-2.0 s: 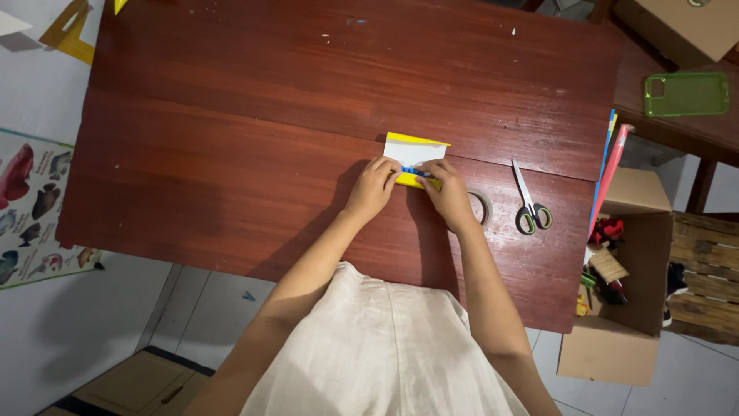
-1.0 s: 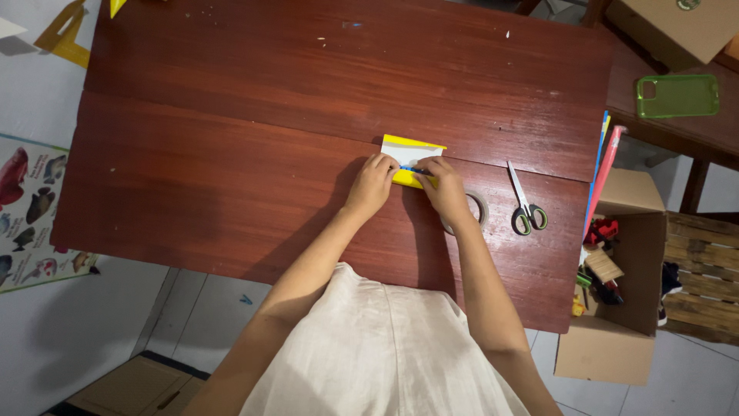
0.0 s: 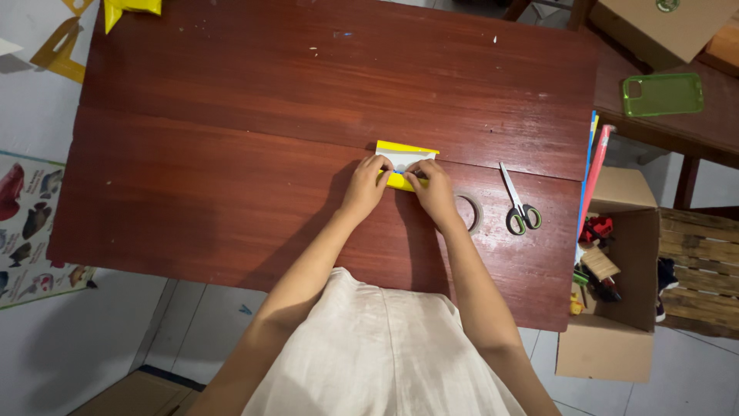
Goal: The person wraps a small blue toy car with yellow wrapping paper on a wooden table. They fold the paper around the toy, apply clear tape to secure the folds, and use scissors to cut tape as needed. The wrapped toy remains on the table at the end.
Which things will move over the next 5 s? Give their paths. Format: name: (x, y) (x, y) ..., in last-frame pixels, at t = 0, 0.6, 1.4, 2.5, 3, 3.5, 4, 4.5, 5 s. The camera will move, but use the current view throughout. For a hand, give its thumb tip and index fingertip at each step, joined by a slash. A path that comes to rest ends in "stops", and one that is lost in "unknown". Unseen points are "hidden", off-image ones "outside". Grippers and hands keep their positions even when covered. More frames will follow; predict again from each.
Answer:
yellow wrapping paper with white underside: (405, 165) (406, 166) (406, 168) (407, 178) (430, 193) stops
small blue toy car: (402, 172) (409, 174) (407, 175) (413, 188) stops
roll of clear tape: (462, 214) (462, 214) (462, 214) (467, 216) (458, 181) (420, 148) (420, 193) (412, 198) (411, 194)
left hand: (390, 173)/(387, 168) (398, 187)/(398, 175) (399, 186)/(398, 178) (434, 192)/(435, 178) (443, 152)/(456, 136) (390, 123)/(395, 106) (418, 157)/(421, 150) (408, 162)/(413, 156) (407, 158)/(413, 153)
right hand: (407, 177)/(411, 171) (406, 176)/(411, 172) (412, 175)/(411, 170) (485, 198)/(486, 192) (472, 156)/(475, 134) (446, 144)/(457, 115) (427, 166)/(426, 156) (418, 175)/(422, 168) (417, 169)/(424, 164)

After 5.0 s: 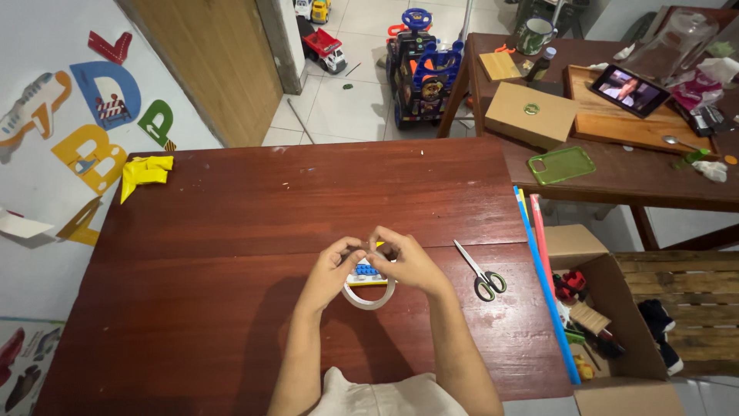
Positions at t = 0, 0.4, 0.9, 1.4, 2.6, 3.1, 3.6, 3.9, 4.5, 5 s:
roll of clear tape: (368, 280) (367, 279) (370, 279) (360, 291) (355, 306) (357, 301) (358, 281) (361, 264) (359, 269) (357, 272)
left hand: (363, 253)/(367, 248) (362, 251)/(366, 248) (363, 252)/(366, 248) (359, 262)/(363, 260) (363, 277)/(368, 275) (364, 271)/(368, 270) (360, 253)/(365, 249) (378, 273)/(368, 235) (374, 277)/(367, 245) (373, 280)/(367, 247)
right hand: (368, 258)/(373, 253) (370, 258)/(374, 251) (368, 257)/(372, 252) (372, 263)/(369, 262) (374, 279)/(372, 277) (373, 271)/(374, 273) (374, 252)/(374, 252) (374, 249)/(374, 250) (370, 261)/(373, 257) (370, 263)/(373, 260)

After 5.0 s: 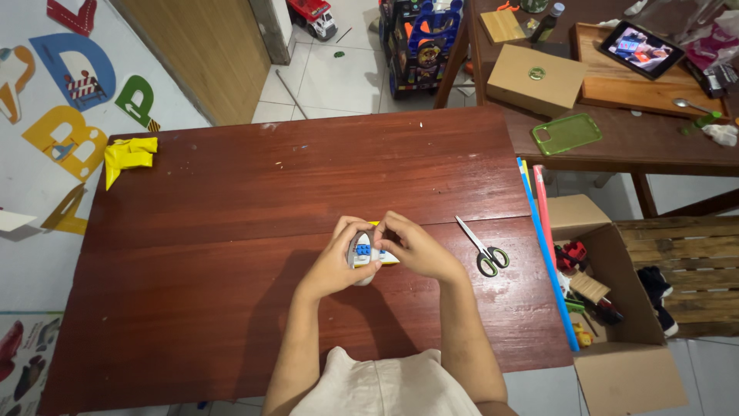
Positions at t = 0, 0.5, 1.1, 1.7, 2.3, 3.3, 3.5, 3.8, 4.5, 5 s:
roll of clear tape: (363, 257) (364, 254) (364, 252) (361, 249) (355, 247) (383, 248) (385, 249) (385, 249) (380, 249) (376, 256)
left hand: (379, 264)/(372, 230) (380, 254)/(370, 225) (382, 250)/(372, 225) (375, 251)/(368, 224) (367, 244)/(356, 219) (376, 250)/(374, 231) (376, 243)/(371, 231) (375, 242)/(373, 232) (374, 243)/(371, 236) (374, 243)/(370, 238)
right hand: (376, 247)/(379, 243) (380, 237)/(382, 235) (385, 234)/(385, 229) (381, 236)/(382, 230) (380, 238)/(382, 232) (382, 243)/(384, 235) (380, 242)/(384, 233) (381, 241)/(385, 230) (377, 237)/(383, 221) (378, 235)/(388, 225)

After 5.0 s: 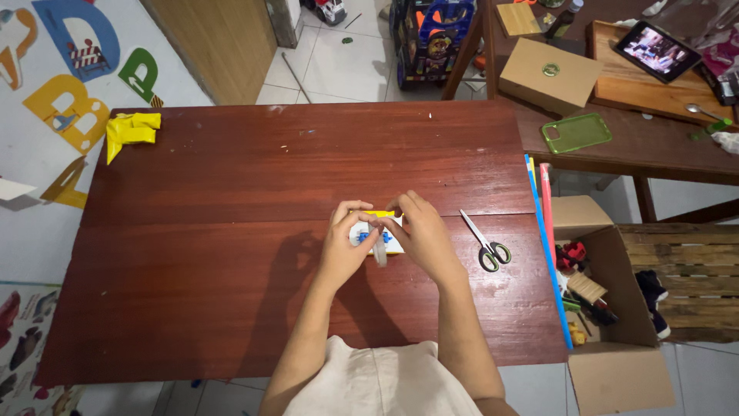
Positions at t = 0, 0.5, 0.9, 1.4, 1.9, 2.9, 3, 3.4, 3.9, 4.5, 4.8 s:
roll of clear tape: (379, 243) (368, 228) (356, 223) (351, 222) (354, 215) (364, 223) (362, 223) (358, 220) (371, 224) stops
left hand: (377, 230)/(373, 224) (367, 218)/(361, 214) (352, 211)/(346, 210) (345, 212)/(341, 211) (357, 222)/(356, 221) (351, 210)/(342, 203) (350, 209)/(344, 206) (353, 217)/(349, 214) (366, 217)/(358, 198) stops
right hand: (382, 221)/(392, 212) (368, 234)/(374, 222) (360, 234)/(354, 241) (355, 226)/(350, 238) (358, 221)/(352, 228) (365, 221)/(353, 221) (362, 223)/(352, 225) (359, 219)/(350, 224) (370, 217)/(361, 222) (370, 218)/(362, 227) (367, 218)/(357, 228)

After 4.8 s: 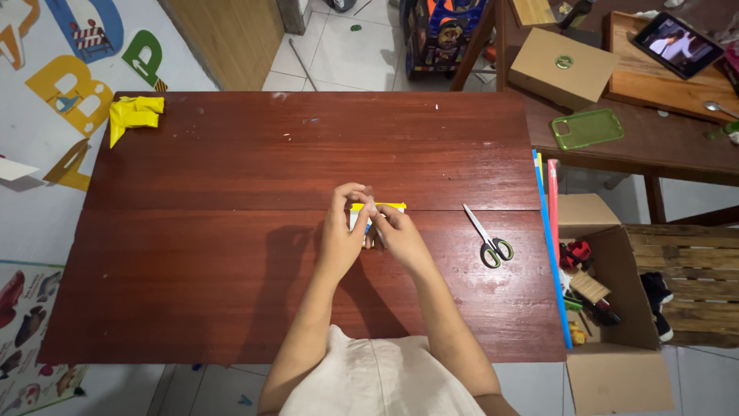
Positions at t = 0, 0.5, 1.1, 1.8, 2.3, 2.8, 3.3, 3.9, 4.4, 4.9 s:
roll of clear tape: (372, 215) (370, 216) (373, 214) (369, 215) (371, 213) (376, 217) (380, 223) (376, 221) (380, 227) (380, 254)
scissors with black and green handles: (488, 238) (488, 238) (488, 238) (488, 238) (488, 238) (488, 238) (488, 238) (486, 239) (475, 227) (420, 231)
left hand: (368, 207)/(361, 187) (363, 206)/(357, 193) (363, 207)/(358, 185) (349, 201)/(348, 196) (358, 206)/(355, 202) (366, 210)/(361, 189) (369, 210)/(364, 188) (371, 209)/(363, 191) (369, 209)/(369, 192) (369, 215)/(378, 207)
right hand: (371, 209)/(361, 218) (369, 213)/(358, 212) (374, 208)/(364, 211) (370, 216)/(363, 208) (369, 211)/(363, 207) (376, 208)/(367, 210) (387, 211)/(381, 204) (489, 253)/(500, 242) (476, 243)/(481, 232) (422, 257)/(425, 226)

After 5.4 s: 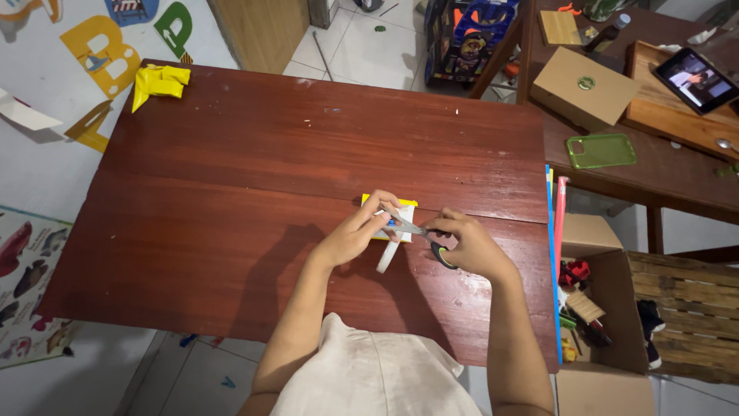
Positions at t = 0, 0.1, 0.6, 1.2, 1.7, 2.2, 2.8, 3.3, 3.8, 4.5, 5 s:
roll of clear tape: (389, 252) (389, 256) (391, 250) (392, 244) (389, 239) (387, 227) (386, 223) (388, 224) (386, 216) (396, 208) (399, 208)
scissors with black and green handles: (425, 232) (426, 233) (429, 235) (433, 241) (420, 237) (417, 222) (419, 212) (422, 206) (483, 222) (473, 224) (471, 220)
left hand: (387, 215)/(399, 208) (388, 215)/(400, 210) (391, 217)/(401, 210) (383, 217)/(394, 202) (377, 207)/(389, 193) (379, 186)/(390, 170) (380, 178)/(391, 162) (376, 177)/(387, 160) (374, 180)/(381, 159) (383, 179)/(385, 150) (390, 182)/(394, 157)
right hand: (425, 255)/(424, 231) (427, 254)/(425, 232) (429, 249)/(426, 232) (431, 269)/(431, 244) (423, 263)/(419, 240) (424, 243)/(420, 222) (422, 226)/(419, 208) (427, 228)/(426, 203) (474, 235)/(488, 224) (468, 240)/(481, 225) (445, 223)/(449, 204)

